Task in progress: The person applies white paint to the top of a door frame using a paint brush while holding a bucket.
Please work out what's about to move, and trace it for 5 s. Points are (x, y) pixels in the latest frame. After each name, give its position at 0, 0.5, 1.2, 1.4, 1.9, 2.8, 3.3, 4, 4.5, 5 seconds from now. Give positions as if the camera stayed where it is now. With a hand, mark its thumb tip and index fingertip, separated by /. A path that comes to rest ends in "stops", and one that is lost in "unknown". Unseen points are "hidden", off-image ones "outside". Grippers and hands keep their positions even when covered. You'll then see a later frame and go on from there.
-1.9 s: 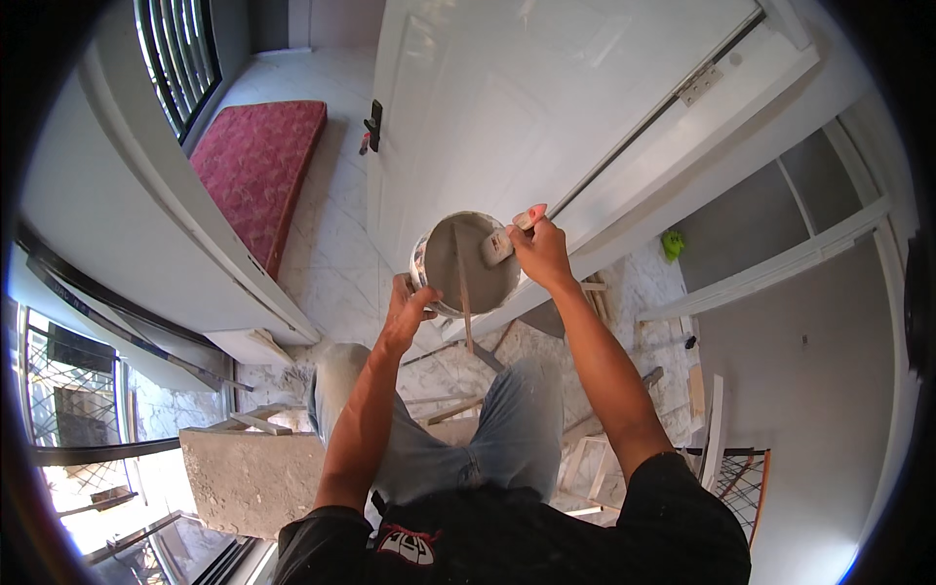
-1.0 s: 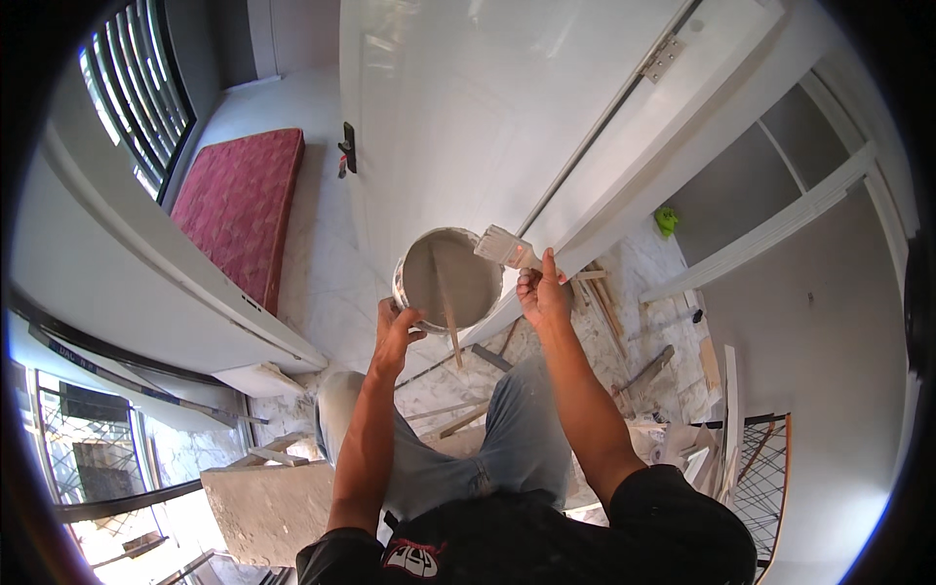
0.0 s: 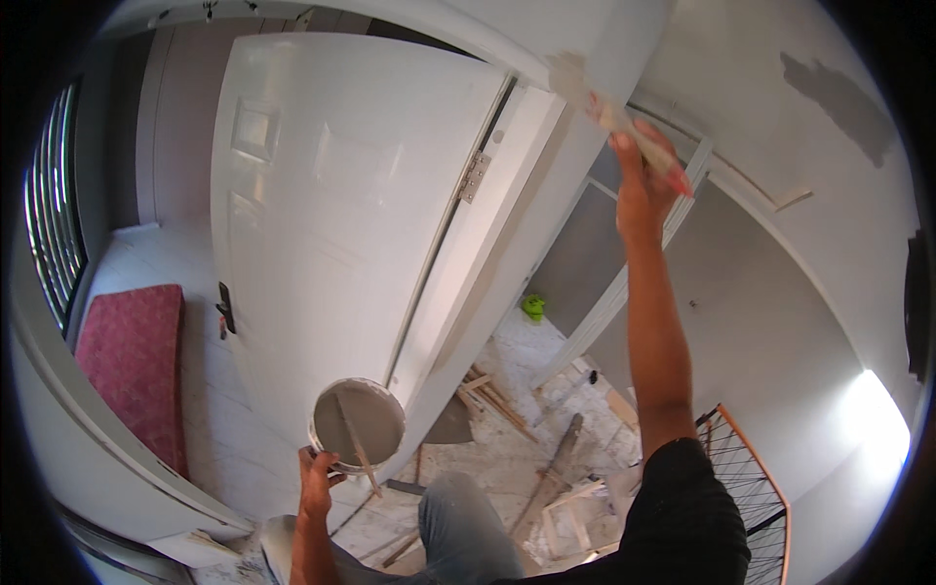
paint brush with red-tipped handle: (617, 124) (567, 55) (549, 50) (551, 55) (541, 61) (530, 57) (504, 62) (490, 61) (495, 59) (504, 62)
wooden stir stick: (357, 443) (376, 452) (373, 450) (371, 448) (368, 447) (366, 448) (352, 466) stops
left hand: (331, 455)/(324, 449) (343, 460)/(340, 451) (339, 459)/(334, 447) (338, 458)/(334, 445) (335, 458)/(331, 446) (334, 459)/(330, 445) (321, 475)/(316, 461) stops
right hand: (619, 139)/(629, 126) (560, 67)/(562, 50) (552, 63)/(550, 45) (554, 72)/(553, 56) (543, 74)/(535, 58) (528, 70)/(527, 55) (507, 78)/(494, 63) (493, 72)/(476, 60) (503, 78)/(481, 65) (514, 86)/(489, 71)

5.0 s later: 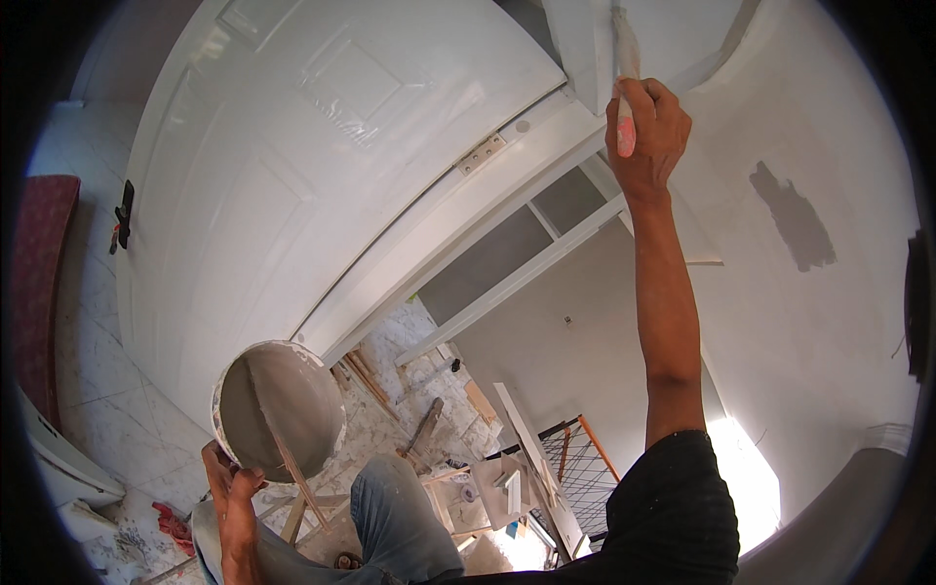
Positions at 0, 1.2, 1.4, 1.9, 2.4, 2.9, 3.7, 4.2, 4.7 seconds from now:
paint brush with red-tipped handle: (626, 79) (628, 105) (653, 97) (642, 97) (641, 111) (644, 122) (646, 108) (637, 113) (629, 124)
right hand: (613, 101)/(614, 79) (618, 127)/(623, 108) (638, 103)/(652, 95) (634, 113)/(644, 103) (635, 125)/(644, 115) (637, 133)/(647, 124) (637, 117)/(650, 110) (630, 124)/(640, 116) (622, 137)/(631, 127)

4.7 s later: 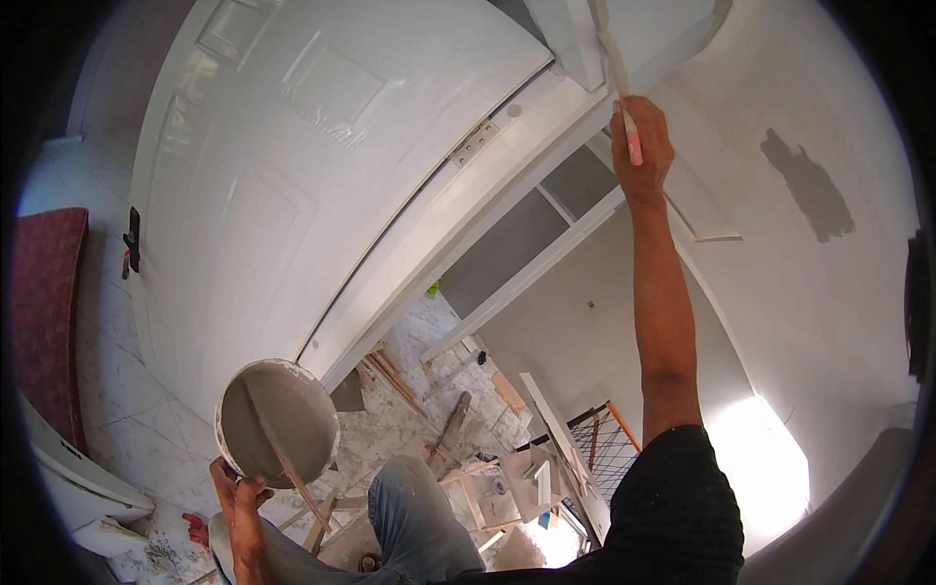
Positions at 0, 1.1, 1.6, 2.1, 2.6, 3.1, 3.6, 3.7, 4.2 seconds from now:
paint brush with red-tipped handle: (622, 94) (629, 95) (624, 102) (623, 115) (631, 103) stops
right hand: (616, 109)/(624, 96) (626, 108)/(633, 96) (620, 118)/(628, 106) (618, 126)/(623, 117) (627, 114)/(634, 104) stops

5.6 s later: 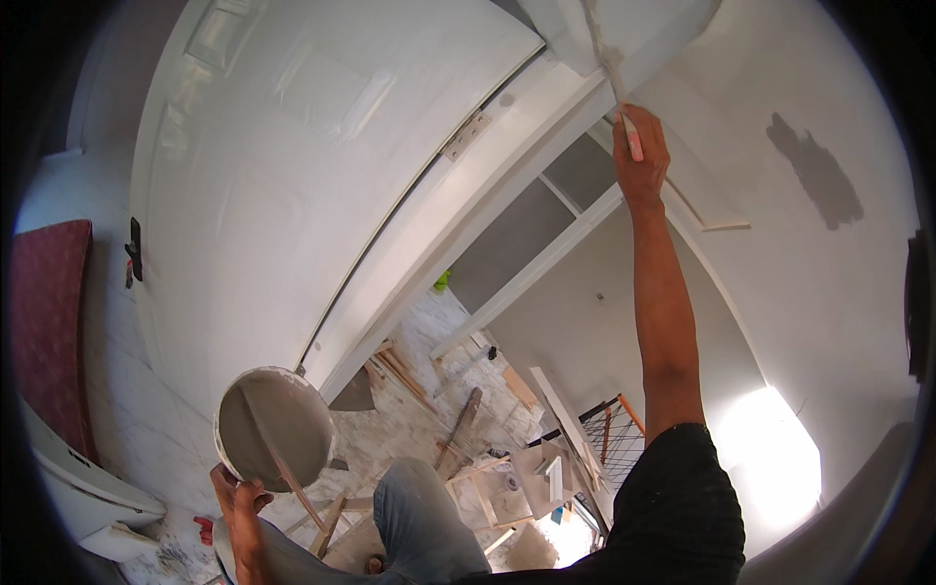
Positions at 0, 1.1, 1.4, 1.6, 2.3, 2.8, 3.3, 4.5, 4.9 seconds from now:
white paint bucket: (273, 430) (261, 422) (257, 420) (247, 420) (190, 419) (202, 412) stops
paint brush with red-tipped handle: (620, 105) (633, 107) (636, 107) (650, 129) (638, 103) (644, 87) (644, 93) (649, 87) (639, 126)
wooden stir stick: (281, 465) (268, 451) (262, 447) (252, 449) (203, 451) (210, 439) stops
left hand: (251, 481)/(235, 461) (235, 471)/(226, 458) (227, 470)/(222, 459) (220, 471)/(215, 459) (177, 476)/(176, 456) (187, 470)/(185, 458) stops
right hand: (617, 114)/(623, 104) (624, 116)/(630, 102) (628, 116)/(634, 103) (645, 131)/(655, 123) (636, 97)/(639, 96) (633, 79)/(639, 78) (638, 84)/(642, 84) (648, 85)/(650, 81) (632, 128)/(641, 118)

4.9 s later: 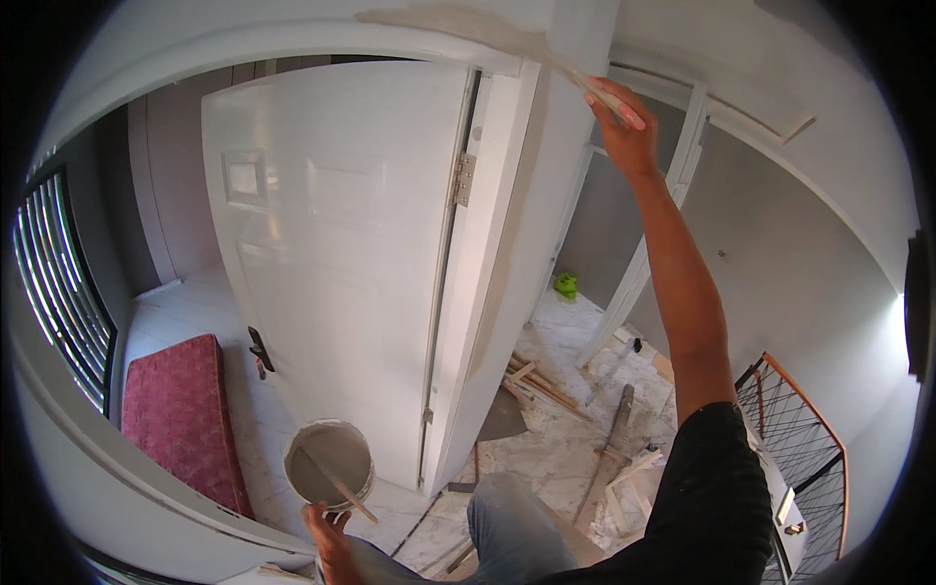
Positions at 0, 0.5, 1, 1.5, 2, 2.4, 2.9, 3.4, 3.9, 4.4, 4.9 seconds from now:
paint brush with red-tipped handle: (594, 89) (595, 93) (577, 64) (386, 341) (362, 432) (365, 438) (380, 425) (367, 432) (380, 426) (400, 431) (459, 263)
wooden stir stick: (338, 484) (341, 484) (346, 484) (358, 479) (356, 491) stops
left hand: (315, 505)/(315, 497) (318, 506)/(317, 499) (323, 503)/(323, 497) (340, 502)/(328, 493) (342, 513)/(321, 498) stops
right hand: (589, 96)/(592, 80) (592, 98)/(587, 76) (563, 66)/(563, 50) (384, 348)/(381, 328) (356, 434)/(362, 427) (359, 440)/(364, 430) (372, 424)/(384, 419) (352, 434)/(374, 427) (371, 413)/(384, 418) (418, 415)/(412, 423) (492, 288)/(493, 259)

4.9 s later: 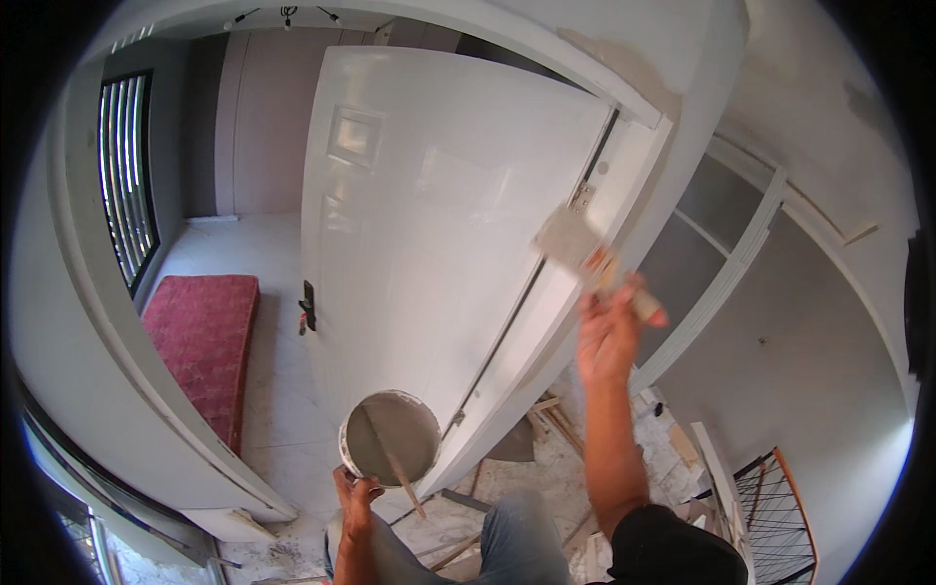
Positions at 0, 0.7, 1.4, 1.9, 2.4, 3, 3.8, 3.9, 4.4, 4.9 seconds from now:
paint brush with red-tipped handle: (600, 268) (568, 39) (542, 23) (543, 29) (548, 34) (561, 40) (590, 62) (584, 47) outside outside
right hand: (624, 295)/(625, 273) (563, 48)/(553, 25) (538, 34)/(521, 15) (559, 52)/(526, 27) (570, 60)/(536, 35) (582, 72)/(560, 47) (596, 76)/(584, 56) (585, 64)/(574, 44) outside outside

